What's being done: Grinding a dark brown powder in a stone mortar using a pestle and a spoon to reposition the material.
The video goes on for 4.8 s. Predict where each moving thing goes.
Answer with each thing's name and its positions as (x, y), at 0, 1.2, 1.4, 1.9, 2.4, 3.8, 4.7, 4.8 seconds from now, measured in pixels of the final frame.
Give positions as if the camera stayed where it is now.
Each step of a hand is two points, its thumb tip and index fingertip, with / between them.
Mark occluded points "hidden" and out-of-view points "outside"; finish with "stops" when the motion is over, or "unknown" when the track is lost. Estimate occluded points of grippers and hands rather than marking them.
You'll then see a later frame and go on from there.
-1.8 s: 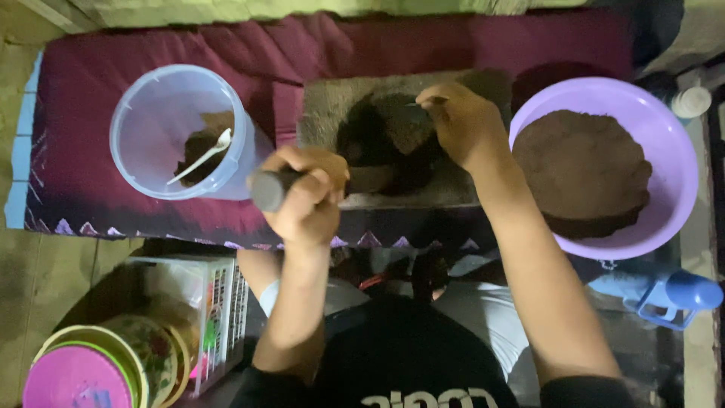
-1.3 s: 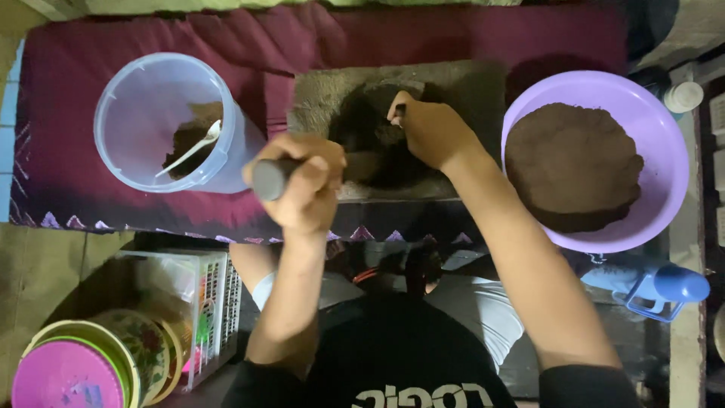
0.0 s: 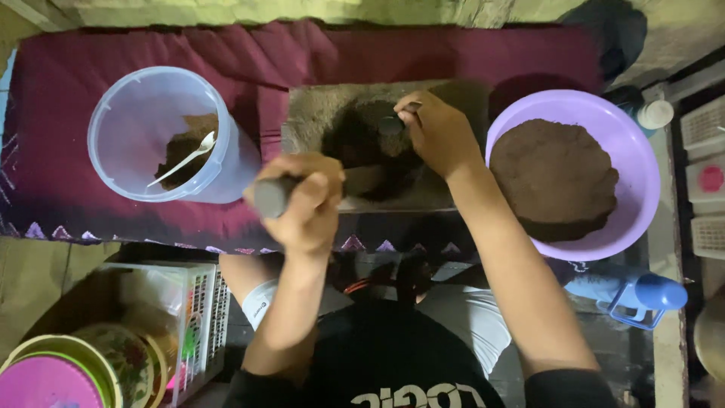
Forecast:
dark long pestle: (328, 186) (314, 186) (285, 188) (314, 175) (333, 178) (324, 185) (320, 191) (319, 194)
metal spoon: (400, 118) (390, 128) (392, 131) (395, 120) (400, 108) (395, 116) (393, 133) (392, 134)
left hand: (335, 181)/(329, 182) (287, 183)/(282, 199) (217, 221)/(221, 226) (309, 158)/(296, 173) (356, 159)/(348, 178) (337, 171)/(328, 180) (315, 201)/(302, 204) (301, 211)/(297, 216)
right hand: (399, 113)/(402, 113) (388, 136)/(394, 130) (391, 137)/(391, 134) (408, 112)/(407, 117) (405, 108)/(400, 109) (387, 113)/(398, 114) (386, 132)/(401, 132) (386, 135)/(401, 130)

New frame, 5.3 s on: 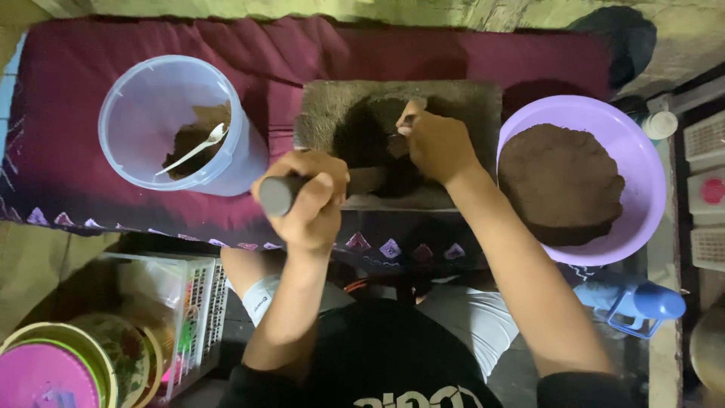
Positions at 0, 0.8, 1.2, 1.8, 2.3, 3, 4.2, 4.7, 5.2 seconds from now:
dark long pestle: (332, 185) (342, 191) (366, 196) (365, 189) (355, 176) (374, 196) (334, 170) (333, 147) (349, 167)
metal spoon: (404, 129) (409, 119) (415, 114) (411, 118) (406, 117) (420, 113) (428, 103) (429, 104) (419, 112)
left hand: (335, 179)/(327, 190) (359, 186)/(354, 197) (385, 227)/(372, 237) (380, 198)/(376, 196) (375, 166)/(360, 171) (390, 210)/(380, 217) (313, 149)/(309, 165) (298, 104)/(299, 124) (347, 158)/(336, 173)
right hand: (404, 130)/(412, 136) (407, 117)/(415, 119) (414, 117)/(417, 116) (411, 115)/(422, 116) (405, 115)/(418, 123) (427, 102)/(427, 102) (425, 101)/(421, 102) (424, 101)/(420, 105) (426, 101)/(423, 99)

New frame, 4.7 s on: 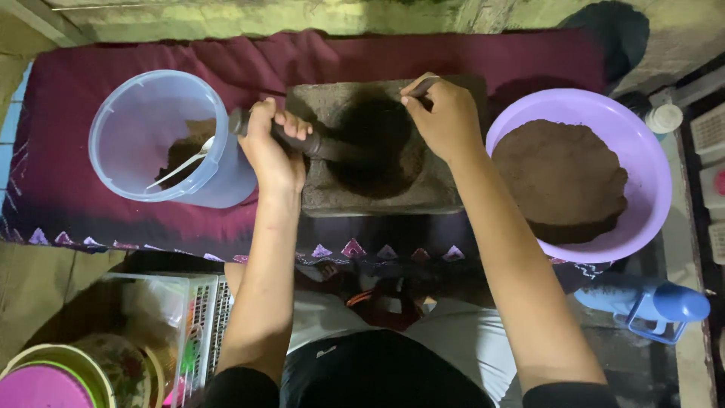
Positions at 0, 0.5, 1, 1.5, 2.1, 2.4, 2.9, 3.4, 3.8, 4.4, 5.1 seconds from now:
dark long pestle: (312, 145) (319, 158) (314, 170) (321, 171) (337, 166) (335, 162) (335, 166) (347, 175) (346, 170) (346, 183) (342, 175)
left hand: (272, 102)/(275, 123) (315, 148)/(306, 165) (311, 162)/(302, 178) (337, 161)/(320, 180) (353, 150)/(350, 168) (347, 148)/(342, 167) (356, 156)/(348, 175) (370, 168)/(362, 184) (361, 154)/(357, 171) (370, 181)/(360, 195) (353, 162)/(347, 178)

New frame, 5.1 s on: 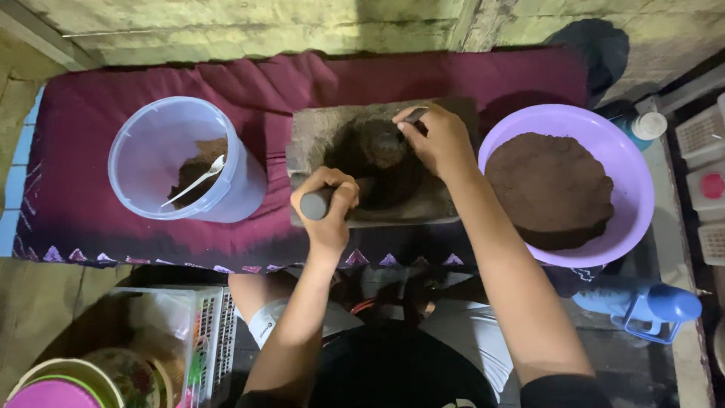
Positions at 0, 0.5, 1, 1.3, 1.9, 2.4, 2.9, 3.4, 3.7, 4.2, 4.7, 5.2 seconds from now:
dark long pestle: (344, 194) (339, 196) (335, 199) (331, 193) (337, 200) (321, 205) (345, 194) (341, 208) (340, 209) (339, 206) (338, 205) (331, 203)
metal spoon: (400, 128) (390, 160) (387, 132) (386, 132) (388, 133) (376, 160) (392, 126) (386, 125) (381, 139) (392, 138) (415, 146) (412, 152)
left hand: (354, 181)/(349, 196) (356, 183)/(353, 193) (346, 185)/(342, 195) (347, 182)/(343, 195) (352, 189)/(345, 199) (344, 187)/(333, 197) (367, 182)/(362, 192) (362, 207)/(359, 210) (358, 206)/(354, 210) (360, 203)/(355, 208) (362, 203)/(353, 209) (346, 189)/(340, 196)
right hand: (399, 122)/(397, 119) (380, 157)/(390, 161) (388, 127)/(393, 132) (389, 131)/(393, 132) (391, 128)/(398, 136) (379, 154)/(381, 153) (396, 125)/(393, 123) (393, 127)/(392, 124) (380, 142)/(383, 139) (395, 139)/(394, 142) (417, 145)/(428, 154) (419, 164)/(418, 160)

